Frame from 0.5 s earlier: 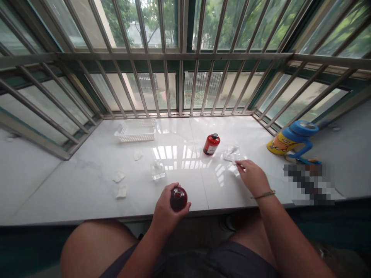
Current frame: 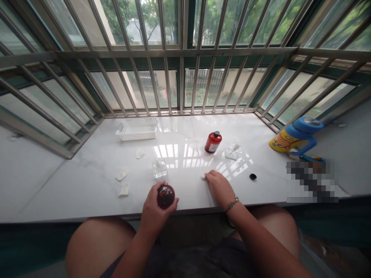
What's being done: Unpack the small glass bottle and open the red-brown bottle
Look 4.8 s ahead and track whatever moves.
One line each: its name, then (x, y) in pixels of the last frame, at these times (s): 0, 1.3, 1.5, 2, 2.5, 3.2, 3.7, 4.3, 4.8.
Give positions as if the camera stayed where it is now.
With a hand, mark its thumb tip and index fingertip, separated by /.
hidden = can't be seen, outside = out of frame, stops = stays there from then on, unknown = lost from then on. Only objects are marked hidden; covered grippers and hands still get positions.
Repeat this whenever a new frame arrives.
uncapped red-brown bottle: (166, 196) (141, 186) stops
crumpled white tissue: (205, 177) (204, 158) (164, 200) (197, 151) (163, 222) (176, 149) (172, 210) (177, 168) (201, 171)
left hand: (174, 197)/(165, 183) (151, 185)/(138, 176) stops
right hand: (209, 178)/(205, 179) (202, 161)/(203, 162) (173, 202)/(171, 203) (199, 150)/(198, 151) (170, 221)/(166, 223) (175, 154)/(176, 150) (181, 215)/(173, 212) (182, 172)/(180, 173) (210, 177)/(202, 172)

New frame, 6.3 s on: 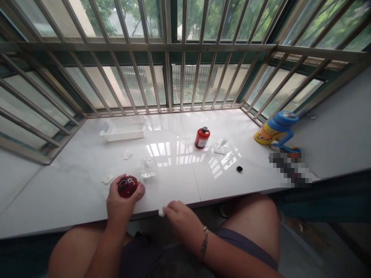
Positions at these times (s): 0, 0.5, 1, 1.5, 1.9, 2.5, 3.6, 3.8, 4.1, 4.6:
uncapped red-brown bottle: (128, 186) (128, 186) (129, 186) (129, 186) (129, 186) (128, 186) (195, 160) (193, 161) stops
crumpled white tissue: (162, 212) (216, 165) (186, 181) (195, 166) (165, 206) (249, 155) stops
left hand: (141, 183)/(126, 176) (141, 183)/(126, 176) (142, 183)/(126, 175) (141, 183)/(126, 176) (141, 183)/(126, 176) (142, 184)/(125, 176) (205, 165)/(193, 149) (205, 173)/(189, 147) (167, 168)/(146, 157) (159, 167)/(155, 162)
right hand: (169, 215)/(161, 210) (220, 170)/(215, 168) (191, 188)/(185, 183) (199, 172)/(194, 170) (171, 212)/(164, 207) (246, 154)/(246, 151) (213, 185)/(210, 184) (211, 185)/(208, 183) (211, 187)/(207, 184) (205, 192)/(201, 191)

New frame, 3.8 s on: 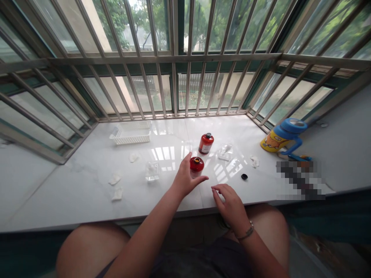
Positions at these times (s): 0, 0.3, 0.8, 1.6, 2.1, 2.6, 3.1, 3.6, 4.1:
small glass bottle in clear packaging: (152, 172) (152, 172) (155, 170) (165, 180) (169, 183) stops
left hand: (207, 178)/(192, 153) (171, 173)/(151, 161) (162, 171)/(159, 166) (169, 181)/(166, 175) (170, 187)/(165, 173) (172, 189)/(168, 174) (176, 190)/(165, 174) (176, 189)/(165, 178) (172, 188)/(161, 171)
right hand: (214, 191)/(211, 189) (214, 193)/(210, 190) (207, 198)/(204, 197) (178, 204)/(174, 204) (167, 186)/(165, 176) (170, 185)/(169, 177) (177, 196)/(178, 185) (175, 195)/(176, 183) (167, 185)/(169, 172)

